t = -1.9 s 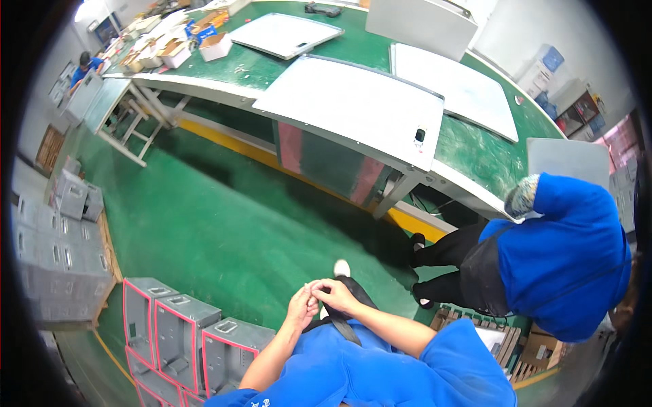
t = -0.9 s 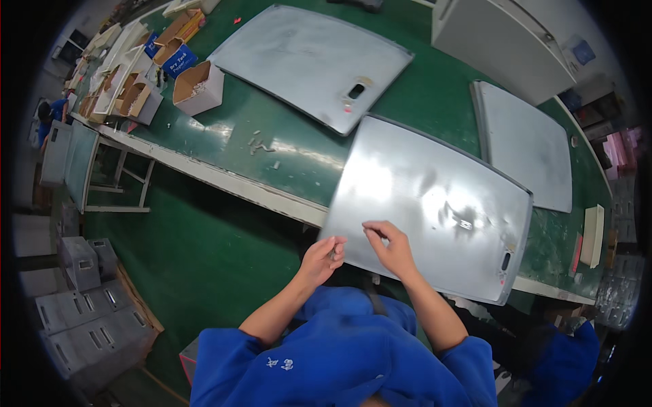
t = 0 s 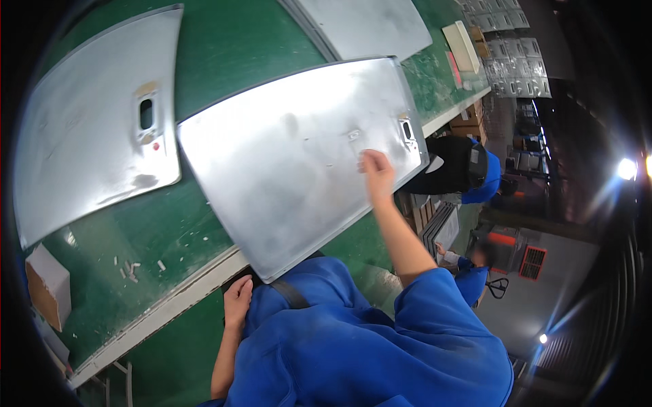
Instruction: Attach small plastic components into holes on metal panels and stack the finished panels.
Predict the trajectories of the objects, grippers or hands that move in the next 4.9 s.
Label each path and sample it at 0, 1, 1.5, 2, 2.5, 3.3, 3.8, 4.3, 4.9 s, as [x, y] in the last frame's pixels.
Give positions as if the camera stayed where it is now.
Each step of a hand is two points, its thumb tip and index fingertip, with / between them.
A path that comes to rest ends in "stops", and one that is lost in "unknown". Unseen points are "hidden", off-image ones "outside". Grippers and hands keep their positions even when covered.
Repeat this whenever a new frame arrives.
large gray metal panel with handle slot: [301, 163] [313, 152] [310, 155] [309, 157] [309, 155] [307, 151] [303, 150] [303, 153] [245, 188]
left hand: [249, 282]/[252, 279] [237, 281]/[239, 283] [236, 281]/[240, 283] [236, 281]/[240, 281] [235, 283]/[237, 282] [247, 269]/[246, 269] [230, 263]/[234, 277] [236, 269]/[239, 275] [192, 338]/[199, 342]
right hand: [364, 158]/[364, 154] [416, 150]/[415, 148] [413, 149]/[413, 149] [413, 147]/[414, 152] [414, 146]/[416, 150] [389, 136]/[391, 132] [410, 116]/[413, 116] [412, 109]/[405, 116] [413, 136]/[400, 136]

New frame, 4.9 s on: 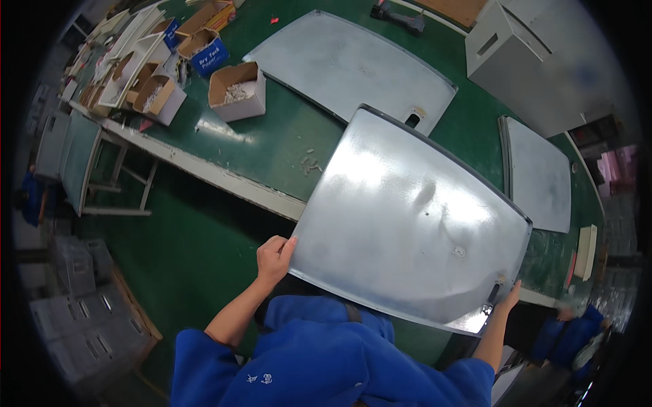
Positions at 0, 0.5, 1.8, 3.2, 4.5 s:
large gray metal panel with handle slot: [407, 222] [380, 196] [397, 124] [385, 109] [355, 91]
left hand: [293, 239]/[287, 249] [253, 192]/[245, 203] [310, 86]/[298, 96] [306, 93]/[298, 104] [310, 88]/[304, 100]
right hand: [519, 281]/[511, 279] [494, 270]/[486, 268] [346, 195]/[349, 185] [414, 135]/[414, 133] [420, 135]/[421, 137]

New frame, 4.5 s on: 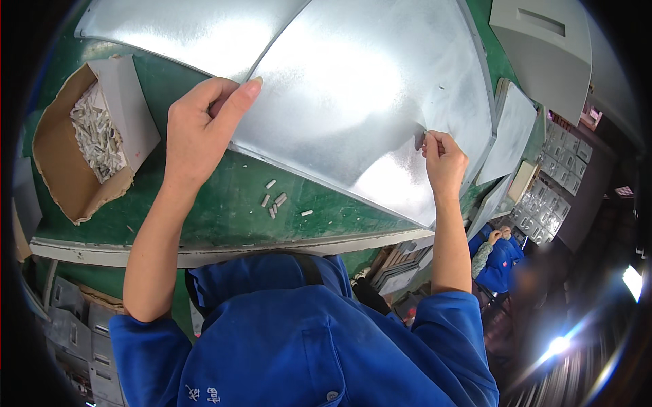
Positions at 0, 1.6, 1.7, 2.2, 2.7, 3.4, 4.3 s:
large gray metal panel with handle slot: [372, 102] [383, 96] [383, 96] [380, 93] [379, 93] [378, 94] [390, 116]
right hand: [431, 137]/[430, 136] [448, 99]/[448, 94] [448, 97]/[448, 92] [447, 90]/[444, 88] [448, 92]/[445, 87] [449, 91]/[444, 87] [490, 163]/[491, 156]

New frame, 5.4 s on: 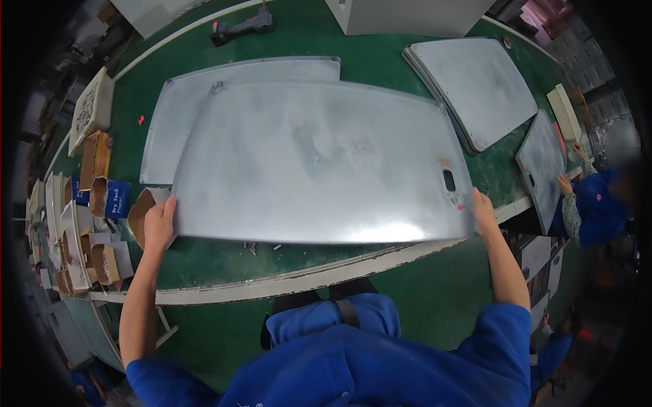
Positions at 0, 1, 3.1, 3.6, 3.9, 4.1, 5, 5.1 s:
large gray metal panel with handle slot: [321, 161] [295, 327] [387, 197] [387, 197] [382, 196] stops
small white plastic sleeve: [315, 159] [303, 320] hidden hidden hidden hidden hidden hidden
small white plastic sleeve: [314, 127] [277, 302] hidden hidden hidden hidden hidden hidden
small white plastic sleeve: hidden hidden [502, 224] [456, 200] [452, 196] [450, 193] stops
left hand: [171, 199]/[167, 215] [164, 342]/[179, 350] [423, 78]/[427, 83] [423, 76]/[425, 83] [421, 76]/[422, 84] [423, 79]/[422, 85] [414, 79]/[413, 72] [419, 81]/[417, 73]
right hand: [474, 190]/[466, 194] [501, 277]/[494, 272] [502, 229]/[503, 220] [454, 207]/[459, 206] [448, 202]/[451, 202] [446, 199]/[449, 199] stops

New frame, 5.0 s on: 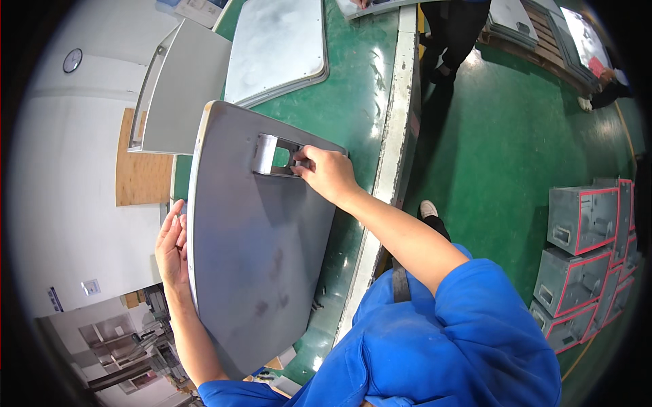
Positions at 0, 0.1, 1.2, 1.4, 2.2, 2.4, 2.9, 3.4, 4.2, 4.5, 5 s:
large gray metal panel with handle slot: [260, 236] [261, 237] [250, 233] [250, 231] [246, 230] [245, 230] [245, 230] [239, 232] [257, 238] [255, 229] [243, 230]
small white plastic sleeve: hidden hidden hidden hidden hidden hidden hidden hidden [212, 198] [282, 159] [263, 160]
left hand: [174, 218]/[181, 202] [174, 218]/[180, 201] [143, 222]/[150, 193] [143, 223]/[151, 194] [142, 221]/[153, 192] [142, 221]/[153, 192] [143, 220]/[153, 191] [140, 221]/[157, 192] [165, 215]/[172, 192] [169, 216]/[172, 199] [162, 229]/[171, 224]
right hand: [297, 167]/[300, 164] [299, 167]/[302, 164] [300, 146]/[301, 142] [312, 150]/[312, 145] [308, 158]/[306, 155] [306, 156]/[305, 154] [302, 154]/[304, 150] [309, 153]/[308, 152] [227, 200]/[225, 193] [290, 160]/[289, 154] [269, 164]/[272, 162]

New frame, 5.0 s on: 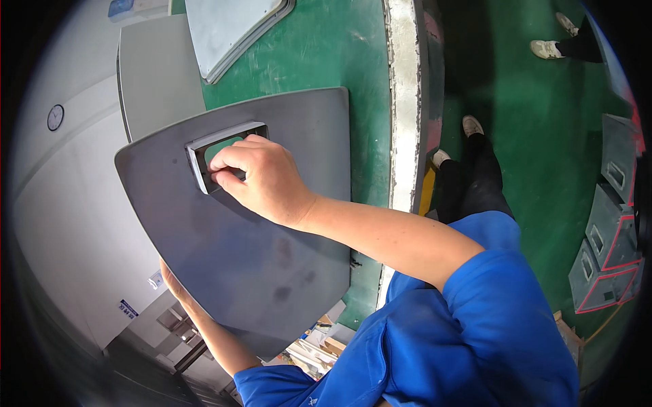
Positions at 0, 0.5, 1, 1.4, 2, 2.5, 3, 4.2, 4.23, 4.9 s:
large gray metal panel with handle slot: [250, 219] [248, 218] [249, 219] [239, 221] [229, 239] [251, 230] [258, 232] [256, 235] [256, 234] [245, 254]
small white plastic sleeve: hidden hidden hidden hidden [147, 278] [226, 166] [206, 152] [212, 141] [212, 140] hidden
left hand: [169, 255]/[176, 245] [170, 249]/[177, 239] [165, 241]/[170, 227] [159, 244]/[163, 224] [150, 271]/[143, 245] [151, 248]/[153, 225] [154, 246]/[158, 221] [151, 249]/[153, 225] [151, 249]/[153, 225] [158, 247]/[159, 223]
right hand: [222, 173]/[223, 171] [215, 171]/[219, 171] [217, 169]/[227, 170] [219, 161]/[227, 157] [157, 278]/[155, 273] [231, 176]/[229, 167] [215, 152]/[217, 149] [212, 144]/[215, 141] [213, 143]/[219, 141] [226, 138]/[232, 134]

